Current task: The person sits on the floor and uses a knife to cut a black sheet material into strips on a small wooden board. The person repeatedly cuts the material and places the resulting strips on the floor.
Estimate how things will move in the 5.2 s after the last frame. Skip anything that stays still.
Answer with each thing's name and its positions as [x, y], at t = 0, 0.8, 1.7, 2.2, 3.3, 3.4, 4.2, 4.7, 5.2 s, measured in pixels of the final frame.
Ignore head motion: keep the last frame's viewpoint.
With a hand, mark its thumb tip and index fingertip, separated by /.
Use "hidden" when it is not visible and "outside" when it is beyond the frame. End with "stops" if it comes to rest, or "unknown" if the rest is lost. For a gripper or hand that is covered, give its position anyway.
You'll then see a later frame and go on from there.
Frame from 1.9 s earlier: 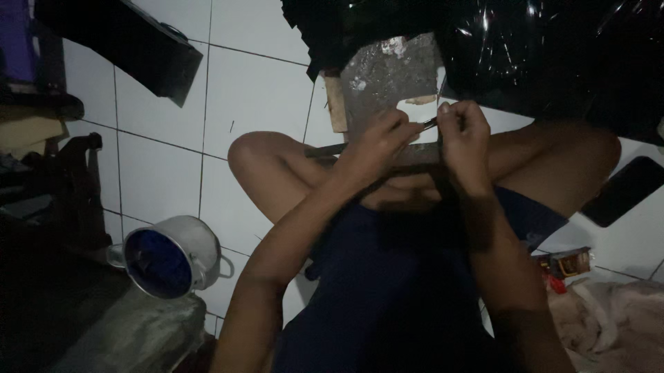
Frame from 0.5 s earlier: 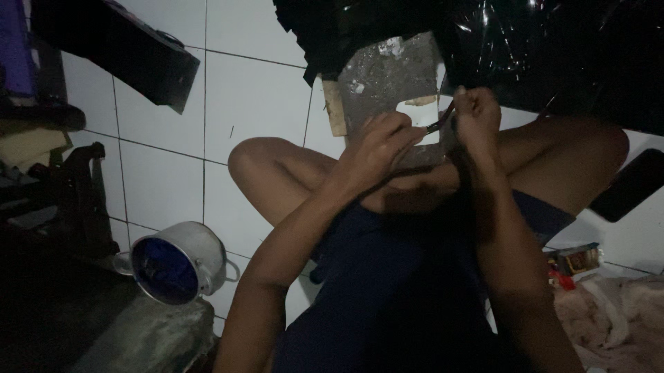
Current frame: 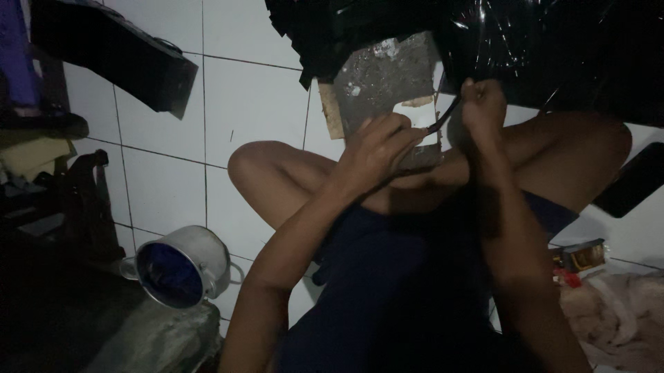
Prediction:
black plastic strip: [436, 124] [445, 120] [519, 130] [516, 184] [496, 158] hidden hidden hidden hidden
left hand: [418, 143]/[423, 133] [419, 146]/[426, 136] [450, 152]/[444, 137] [493, 197]/[501, 178] [446, 233]/[440, 167] [388, 210]/[392, 167] [294, 146]/[291, 98] [341, 62]/[347, 24] [339, 48]/outside
right hand: [469, 82]/[471, 92] [473, 88]/[477, 93] [649, 100]/[635, 118] [547, 184]/[543, 170] [560, 144]/[559, 125] [616, 84]/[615, 65] outside/[649, 121] [599, 130]/[601, 134] [601, 167]/[608, 158]

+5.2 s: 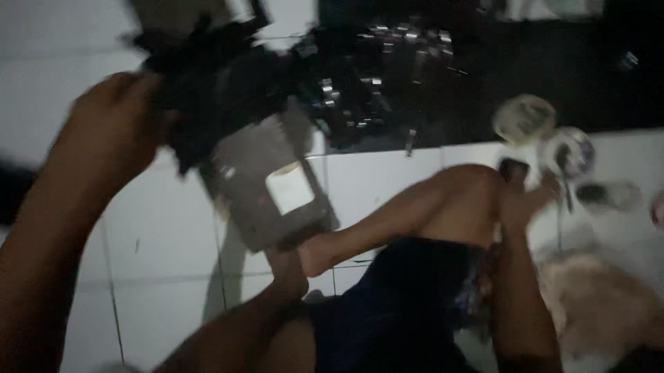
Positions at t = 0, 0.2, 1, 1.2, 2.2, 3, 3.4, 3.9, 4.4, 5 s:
black plastic strip: hidden hidden [31, 115] [181, 173] [225, 208] [254, 198] [260, 200] [274, 199] [283, 194] [302, 182]
left hand: [165, 125]/[150, 85] [165, 76]/[154, 56] [12, 94]/[33, 89] [172, 207]/[174, 169] [263, 214]/[265, 185] [281, 238]/[281, 194] [278, 196]/[288, 182] [284, 227]/[283, 184] [283, 206]/[287, 189] [291, 224]/[278, 180]
right hand: [445, 166]/[448, 157] [399, 174]/[400, 163] [370, 181]/[368, 174] [358, 178]/[355, 172] [288, 194]/[276, 181] [307, 168]/[313, 169] [302, 160]/[309, 169] [315, 155]/[324, 163] [318, 147]/[325, 156] [334, 131]/[339, 142]

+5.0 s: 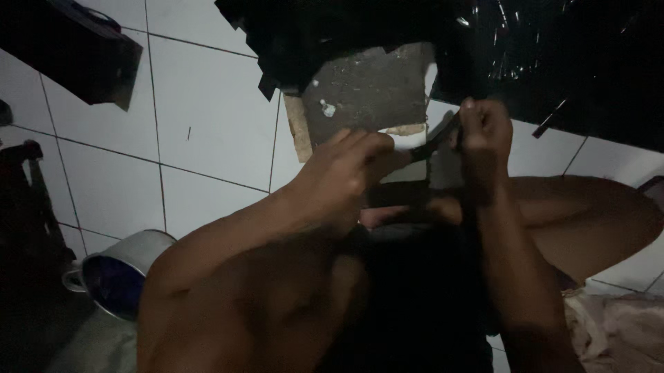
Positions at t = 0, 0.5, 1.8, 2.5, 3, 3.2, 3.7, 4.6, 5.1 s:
black plastic strip: [415, 154] [425, 146] hidden [326, 169] [317, 165] [318, 166] [319, 164] [339, 171] [352, 166]
left hand: [403, 210]/[407, 153] [389, 170]/[408, 158] [406, 178]/[419, 154] [340, 191]/[354, 155] [375, 175]/[378, 153] [375, 178]/[378, 158] [368, 183]/[379, 167] [371, 171]/[388, 162] [375, 173]/[387, 162]
right hand: [467, 100]/[465, 114] [478, 100]/[476, 110] [580, 155]/[580, 151] [406, 172]/[403, 157] [403, 175]/[398, 156] [402, 171]/[399, 155] [409, 175]/[401, 156] [418, 133]/[418, 147] [428, 122]/[427, 136]

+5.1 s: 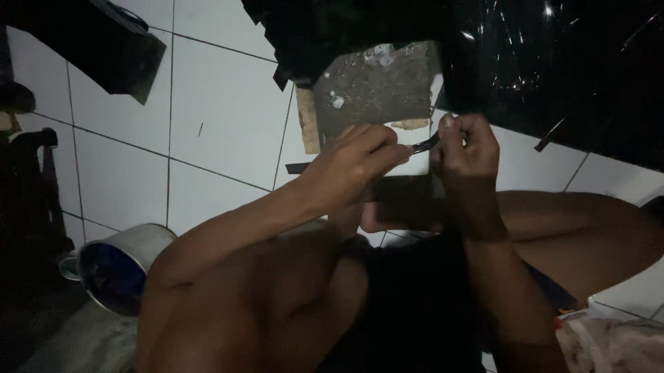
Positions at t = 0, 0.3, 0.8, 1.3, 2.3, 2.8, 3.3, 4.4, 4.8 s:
black plastic strip: [371, 156] [379, 155] [414, 149] [424, 147] [450, 138] [643, 94] hidden hidden hidden
black plastic strip: hidden hidden hidden hidden hidden hidden hidden [296, 43] [391, 137]
left hand: [394, 163]/[406, 152] [398, 163]/[409, 153] [402, 164]/[407, 153] [405, 165]/[410, 155] [408, 164]/[431, 152] [402, 154]/[417, 138] outside outside [350, 140]/[367, 122]
right hand: [447, 119]/[444, 132] [447, 113]/[446, 126] [457, 111]/[455, 122] [467, 102]/[467, 112] [499, 113]/[497, 117] outside [525, 108]/[535, 95] [520, 137]/[519, 132] [494, 145]/[495, 121]

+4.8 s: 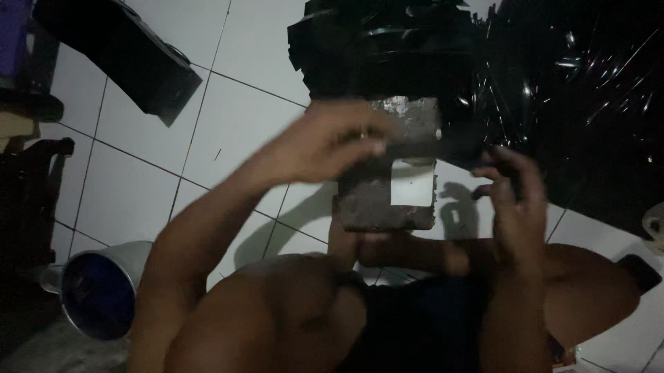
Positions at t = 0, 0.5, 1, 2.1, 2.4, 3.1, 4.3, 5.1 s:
black plastic strip: [415, 151] [373, 187] [371, 182] [376, 184] [367, 191] [389, 189] [431, 189] [483, 180]
left hand: [379, 150]/[395, 136] [398, 206]/[407, 183] [408, 197]/[416, 181] [410, 194]/[419, 185] [417, 191]/[421, 181] [408, 196]/[420, 188] [408, 197]/[425, 191] [425, 204]/[441, 183]
right hand: [498, 174]/[500, 154] [419, 199]/[419, 186] [438, 196]/[436, 182] [452, 180]/[449, 178] [437, 171]/[433, 175] [455, 162]/[447, 173] [472, 162]/[468, 170] [521, 162]/[514, 163]

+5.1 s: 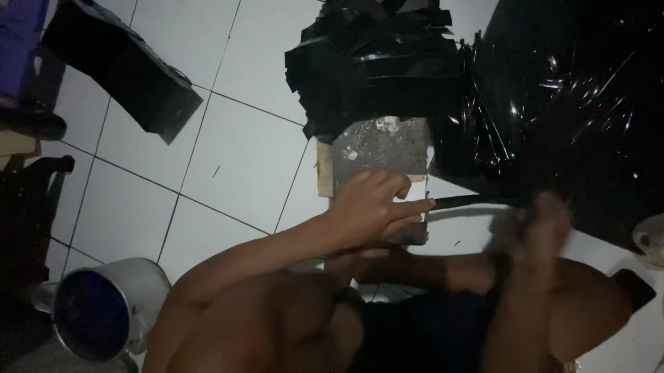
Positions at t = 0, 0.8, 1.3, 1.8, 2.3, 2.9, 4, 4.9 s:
black plastic strip: [472, 200] [370, 189] [356, 195] [350, 197] [350, 197] [359, 202] [380, 202] [419, 201]
left hand: [418, 222]/[433, 202] [366, 204]/[400, 175] [386, 212]/[406, 196] [400, 210]/[405, 198] [390, 225]/[406, 206] [408, 227]/[415, 200] [390, 212]/[411, 200] [398, 208]/[414, 201]
right hand: [506, 183]/[500, 184] [425, 215]/[426, 197] [419, 211]/[421, 199] [428, 210]/[424, 196] [432, 229]/[424, 202] [433, 196]/[431, 200] [446, 176]/[441, 186] [462, 169]/[458, 178]

